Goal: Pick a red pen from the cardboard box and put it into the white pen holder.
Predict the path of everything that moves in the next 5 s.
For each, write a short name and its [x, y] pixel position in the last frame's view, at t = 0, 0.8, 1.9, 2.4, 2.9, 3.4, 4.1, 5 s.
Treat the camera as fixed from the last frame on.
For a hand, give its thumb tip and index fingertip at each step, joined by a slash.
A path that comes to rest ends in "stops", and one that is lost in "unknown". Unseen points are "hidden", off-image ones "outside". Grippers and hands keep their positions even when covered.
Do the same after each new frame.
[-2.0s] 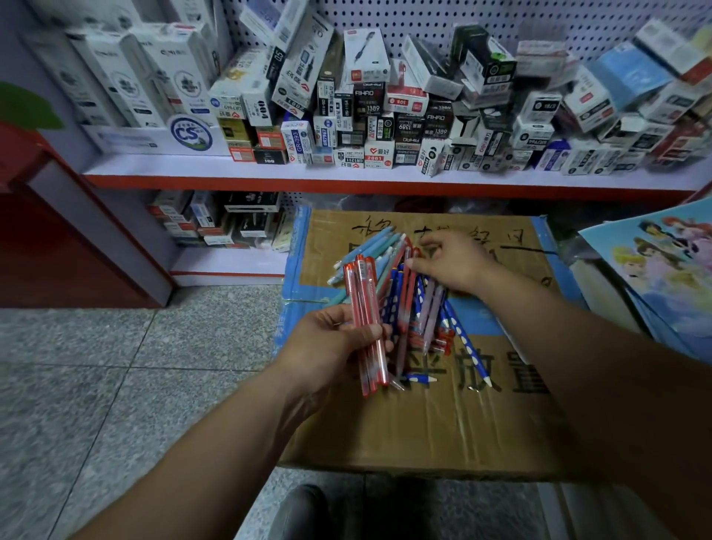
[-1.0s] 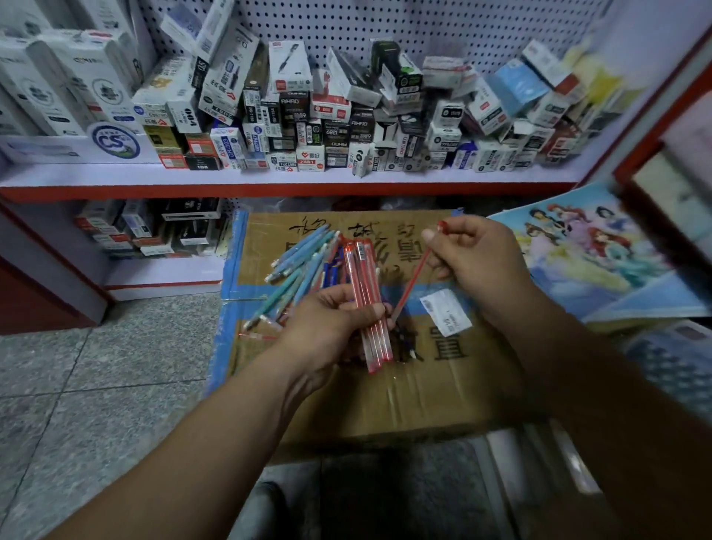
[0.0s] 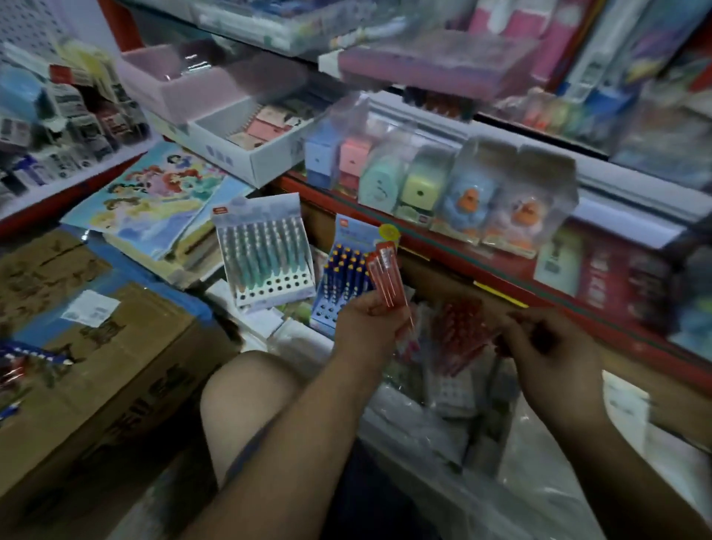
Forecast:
bunch of red pens: [389, 284] [425, 350] [418, 358] [424, 361] [431, 359] [424, 363] stops
red pen: [478, 343] [467, 363] hidden hidden hidden hidden hidden hidden
red pen: hidden hidden hidden hidden [477, 368] [468, 370] [461, 372] hidden
left hand: [406, 315]/[409, 305] [435, 376]/[441, 361] [432, 374]/[435, 365] [437, 379]/[438, 364] [442, 380]/[447, 370] [436, 378]/[437, 367] [443, 380]/[445, 369] [439, 377]/[434, 371]
right hand: [502, 317]/[507, 326] [479, 364]/[479, 363] [476, 350]/[473, 341] [460, 364]/[456, 364] [494, 330]/[496, 324] [478, 361]/[476, 353] [472, 363]/[467, 361] [501, 357]/[508, 346]

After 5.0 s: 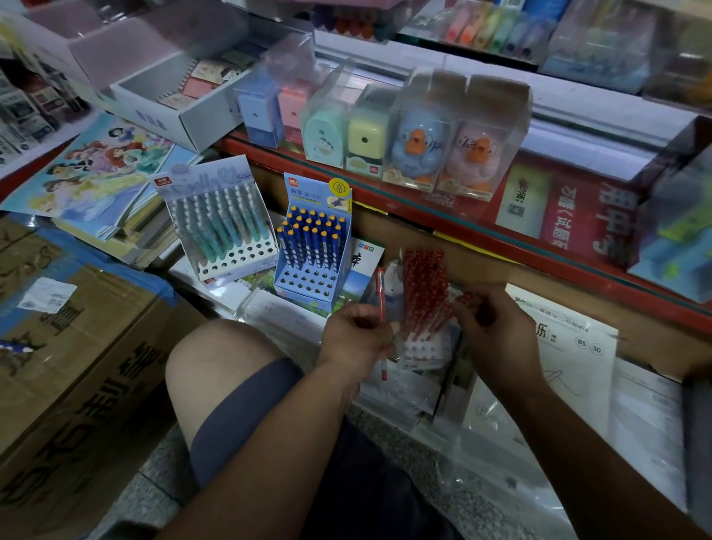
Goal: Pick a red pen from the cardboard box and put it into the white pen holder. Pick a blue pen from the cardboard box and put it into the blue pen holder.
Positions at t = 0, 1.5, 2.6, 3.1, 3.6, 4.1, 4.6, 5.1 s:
red pen: hidden [459, 316] [407, 315] hidden hidden hidden hidden hidden
blue spotted pen: [12, 346] [12, 346] [12, 346] [12, 346] [37, 331] [56, 314] [62, 294] outside
left hand: [396, 330]/[389, 325] [415, 352]/[394, 309] [388, 310]/[377, 295] outside outside outside outside outside
right hand: [455, 304]/[461, 293] [469, 296]/[472, 294] [413, 299]/[418, 296] [58, 317]/[71, 311] outside [14, 331]/[15, 330] [11, 299]/[19, 307] outside

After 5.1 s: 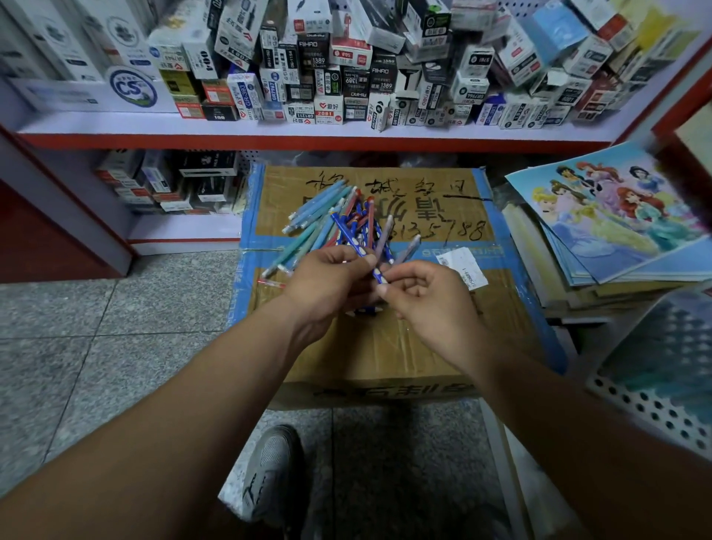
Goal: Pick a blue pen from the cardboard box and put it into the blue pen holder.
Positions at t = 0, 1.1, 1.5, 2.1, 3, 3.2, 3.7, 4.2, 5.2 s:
blue spotted pen: [358, 249] [273, 239] hidden hidden hidden hidden hidden hidden hidden
blue spotted pen: [364, 311] [369, 308] [307, 260] hidden hidden hidden hidden hidden hidden
bunch of blue spotted pens: hidden hidden [305, 260] [280, 256] [288, 257] [292, 257] [315, 260] [287, 259] [299, 257]
left hand: [373, 261]/[379, 267] [279, 246]/[284, 252] [315, 264]/[324, 261] [292, 260]/[297, 254] [296, 263]/[303, 258] [300, 263]/[307, 259] [323, 268]/[329, 267] [297, 266]/[300, 260] [309, 265]/[313, 258]
right hand: [379, 288]/[382, 280] [412, 321]/[414, 324] [330, 294]/[334, 295] [326, 266]/[347, 257] [350, 275]/[371, 265] [351, 280]/[373, 272] [320, 272]/[323, 264] [325, 258]/[343, 258] [341, 275]/[359, 263]

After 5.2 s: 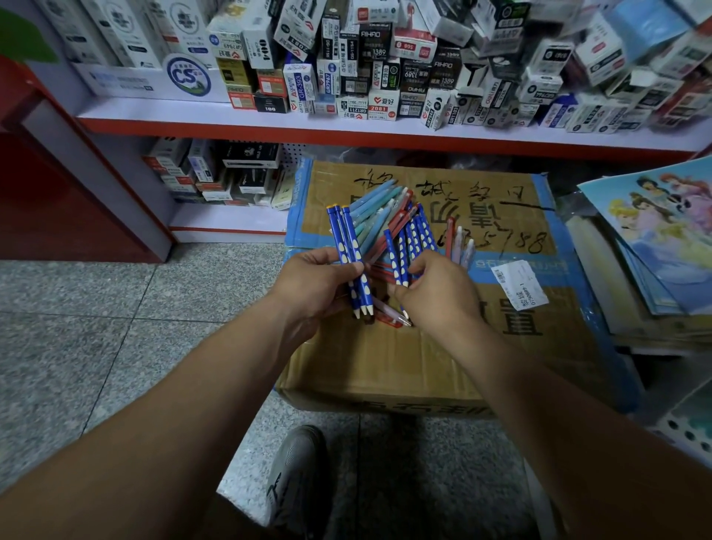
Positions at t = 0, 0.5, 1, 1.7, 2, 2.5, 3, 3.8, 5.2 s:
bunch of blue spotted pens: [350, 261] [374, 260] [363, 262] [353, 255] [375, 255] [502, 267] outside outside outside
blue spotted pen: hidden hidden hidden [408, 253] [420, 251] [588, 292] outside outside hidden
left hand: [361, 269]/[365, 263] [381, 271]/[388, 265] [379, 270]/[380, 265] [367, 264]/[367, 256] [390, 265]/[391, 260] [523, 281]/[522, 275] outside outside outside
right hand: [390, 281]/[410, 271] [386, 275]/[389, 269] [375, 278]/[378, 276] [404, 272]/[417, 259] [432, 280]/[438, 267] [568, 295]/[582, 327] outside outside outside

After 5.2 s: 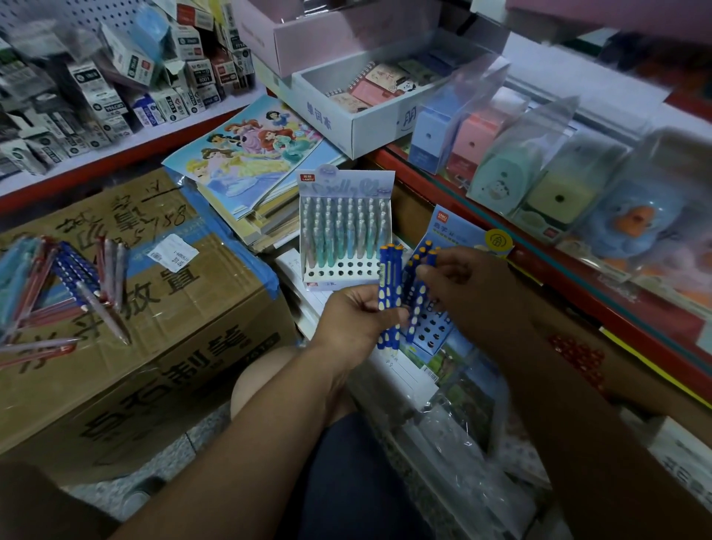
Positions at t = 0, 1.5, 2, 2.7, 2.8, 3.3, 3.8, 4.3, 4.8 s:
left hand: [403, 316]/[408, 304] [408, 322]/[405, 310] [395, 312]/[388, 310] [399, 311]/[394, 308] [400, 312]/[395, 308] [404, 316]/[403, 309] [411, 318]/[419, 302] [407, 315]/[409, 299] [408, 316]/[406, 302]
right hand: [421, 264]/[421, 268] [424, 270]/[421, 280] [467, 273]/[466, 273] [452, 292]/[456, 279] [449, 289]/[454, 280] [441, 290]/[450, 291] [457, 270]/[460, 272] [468, 296]/[469, 294] [463, 302]/[467, 293]

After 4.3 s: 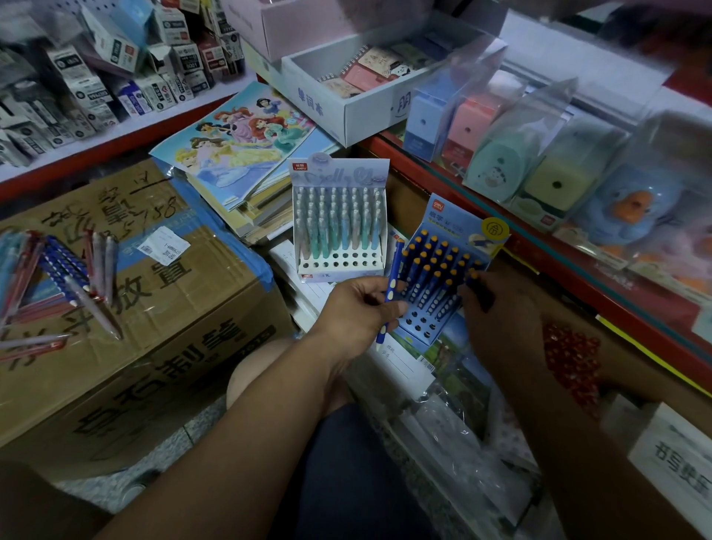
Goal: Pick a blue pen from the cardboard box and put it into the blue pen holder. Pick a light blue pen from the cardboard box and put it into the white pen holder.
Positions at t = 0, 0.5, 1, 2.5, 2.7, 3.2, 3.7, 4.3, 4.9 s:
left hand: [403, 306]/[404, 290] [404, 306]/[402, 293] [399, 300]/[385, 297] [383, 318]/[393, 292] [384, 316]/[393, 291] [384, 319]/[394, 293] [390, 317]/[395, 295] [240, 241]/[234, 233] outside
right hand: [464, 286]/[465, 284] [459, 292]/[463, 282] [453, 282]/[458, 282] [396, 252]/[404, 249] [397, 255]/[406, 253] [395, 256]/[403, 258] [394, 271]/[403, 261] [266, 285]/[273, 273] [93, 329]/[105, 327]

